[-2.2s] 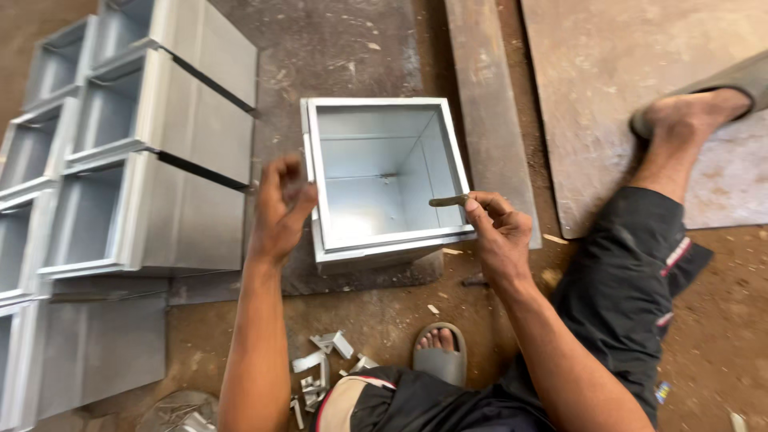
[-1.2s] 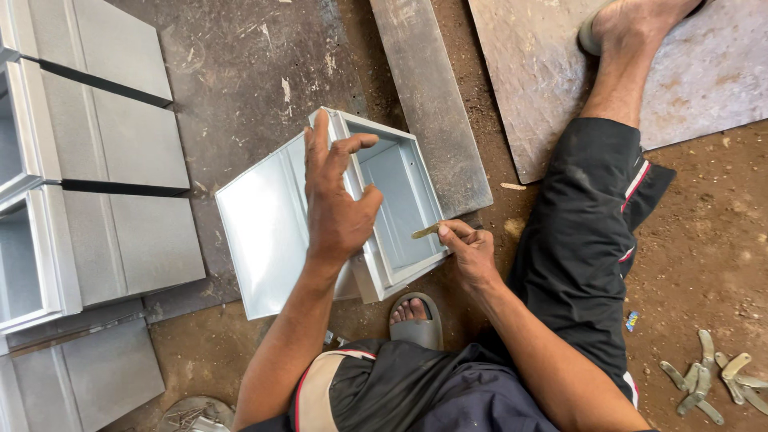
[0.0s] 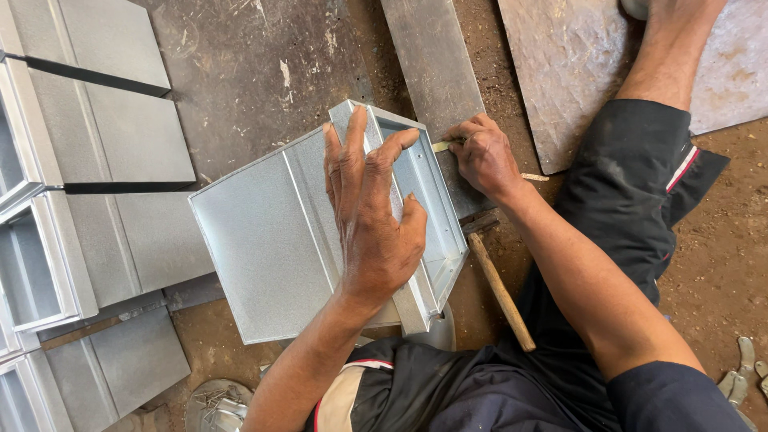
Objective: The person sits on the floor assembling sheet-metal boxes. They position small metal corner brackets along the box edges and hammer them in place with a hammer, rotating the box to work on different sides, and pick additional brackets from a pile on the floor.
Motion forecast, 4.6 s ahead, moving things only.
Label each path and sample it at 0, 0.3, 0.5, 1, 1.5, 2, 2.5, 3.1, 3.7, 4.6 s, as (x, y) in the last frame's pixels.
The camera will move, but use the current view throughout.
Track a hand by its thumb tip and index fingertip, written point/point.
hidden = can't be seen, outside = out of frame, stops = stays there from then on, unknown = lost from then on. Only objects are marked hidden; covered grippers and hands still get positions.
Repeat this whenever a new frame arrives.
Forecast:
wooden-handled hammer: (497, 283) (497, 283) (497, 283) (497, 283) (497, 283) (497, 283) (497, 283) (548, 268) (468, 178) (462, 184)
left hand: (402, 200)/(410, 136) (402, 200)/(413, 139) (403, 204)/(418, 144) (402, 203)/(414, 141) (400, 204)/(413, 147) (400, 204)/(413, 148) (406, 197)/(415, 130) (398, 165)/(389, 127) (400, 169)/(370, 119) (410, 163)/(373, 106)
right hand: (453, 147)/(448, 145) (450, 146)/(446, 145) (449, 145)/(448, 148) (448, 145)/(455, 150) (448, 147)/(440, 144) (451, 146)/(439, 142) (493, 172)/(500, 166) (546, 314)/(574, 316) (484, 191)/(497, 196) (482, 199)/(491, 192)

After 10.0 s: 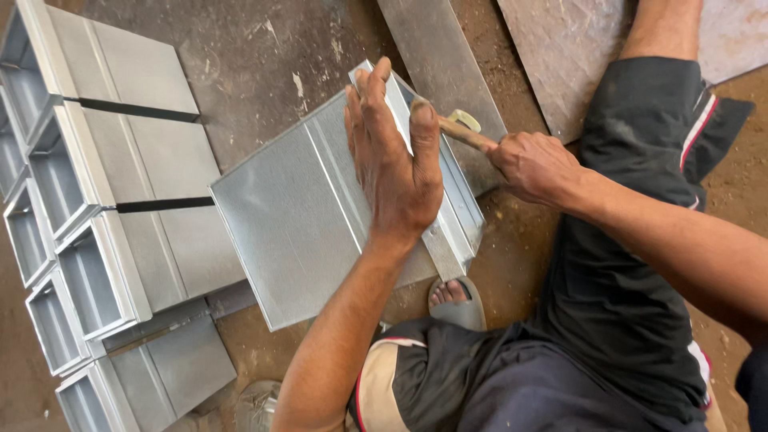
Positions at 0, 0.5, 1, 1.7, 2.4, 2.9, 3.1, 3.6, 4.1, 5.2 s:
open sheet-metal box: (344, 202) (346, 201) (347, 204) (350, 204) (317, 224) outside outside outside outside hidden
curved brass-colored metal strip: (464, 118) (464, 118) (464, 118) (447, 124) (373, 99) hidden hidden hidden hidden hidden
wooden-handled hammer: (473, 139) (473, 141) (478, 143) (547, 300) stops
left hand: (426, 120)/(384, 77) (425, 120)/(385, 76) (436, 117)/(383, 73) (381, 165)/(366, 109) (281, 218)/(238, 181) (496, 292)/(532, 272) (523, 304)/(562, 284) (494, 287)/(528, 265) (499, 288)/(528, 264) (176, 265)/(144, 261)
right hand: (494, 167)/(507, 164) (489, 159)/(512, 166) (495, 160)/(518, 178) (471, 268)/(477, 221) (385, 318)/(394, 316) outside outside outside unknown

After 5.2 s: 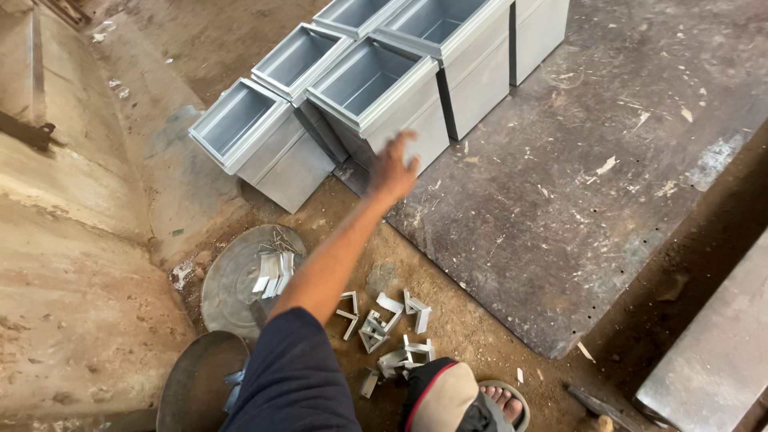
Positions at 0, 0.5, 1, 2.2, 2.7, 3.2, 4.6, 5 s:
open sheet-metal box: (380, 110) (383, 111) (436, 187) (560, 258) (563, 245) stops
L-shaped metal corner bracket: hidden hidden hidden hidden (391, 316) (438, 291) (621, 373) (630, 373)
left hand: (423, 157)/(420, 132) (406, 135)/(389, 112) (441, 233)/(426, 215) (554, 289)/(605, 255) (405, 287)/(396, 269) (435, 298)/(441, 298) (602, 373)/(609, 355) (610, 393)/(626, 378)

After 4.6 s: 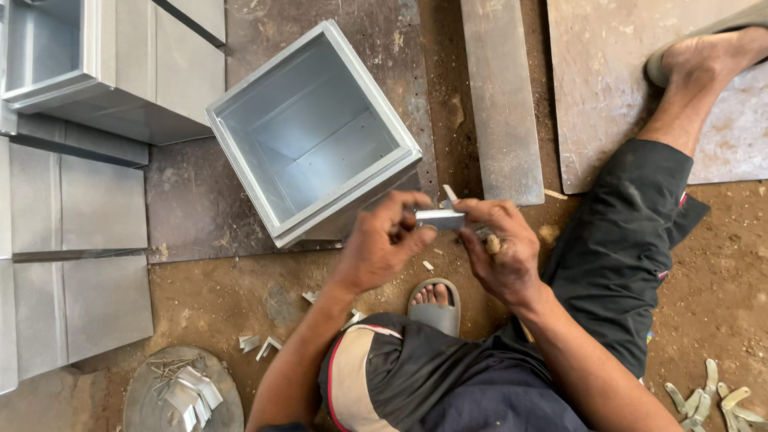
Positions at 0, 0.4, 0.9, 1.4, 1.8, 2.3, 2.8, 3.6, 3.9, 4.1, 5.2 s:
wooden-handled hammer: (498, 277) (498, 277) (498, 277) (498, 277) (498, 277) (512, 282) (494, 221) (465, 193) (468, 182) (452, 191) (428, 290)
open sheet-metal box: (318, 142) (318, 142) (327, 146) (328, 143) (328, 140) (332, 157) (332, 167) (321, 174) (323, 174) (318, 176) (326, 169)
L-shaped metal corner bracket: (442, 214) (446, 208) (456, 190) (427, 165) (432, 167) (428, 153) (431, 147) (418, 140) (419, 138) (412, 136) (416, 131)
left hand: (429, 228)/(424, 210) (443, 237)/(442, 217) (380, 203)/(361, 181) (422, 198)/(451, 125) (415, 183)/(459, 133) (419, 178)/(456, 116) (422, 175)/(448, 96) (419, 168)/(415, 71) (417, 164)/(411, 69) (415, 163)/(407, 69) (426, 150)/(418, 72)
right hand: (464, 230)/(464, 205) (467, 213)/(456, 199) (469, 192)/(465, 176) (441, 168)/(443, 149) (450, 171)/(441, 153) (484, 249)/(498, 237) (489, 233)/(487, 261) (472, 186)/(467, 224) (474, 180)/(462, 219) (461, 184)/(454, 224) (490, 262)/(500, 247)

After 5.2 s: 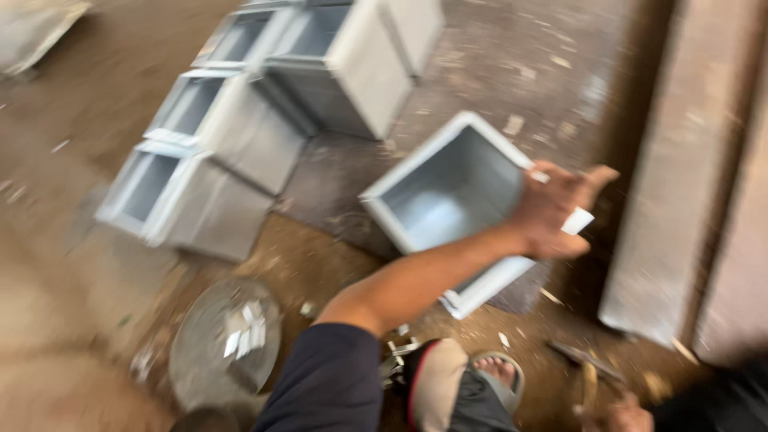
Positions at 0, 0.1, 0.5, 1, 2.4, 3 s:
open sheet-metal box: (474, 214) (484, 212) (523, 216) (538, 226) (630, 193) (619, 203)
left hand: (576, 241)/(608, 172) (586, 249)/(623, 179) (635, 287)/(679, 250) (648, 300)/(677, 260) (704, 275)/outside outside
right hand: (577, 382)/(594, 373) (595, 347)/(603, 333) (614, 235)/(614, 239) (589, 242)/(595, 249) (661, 312)/(666, 308) (619, 378)/(642, 376)

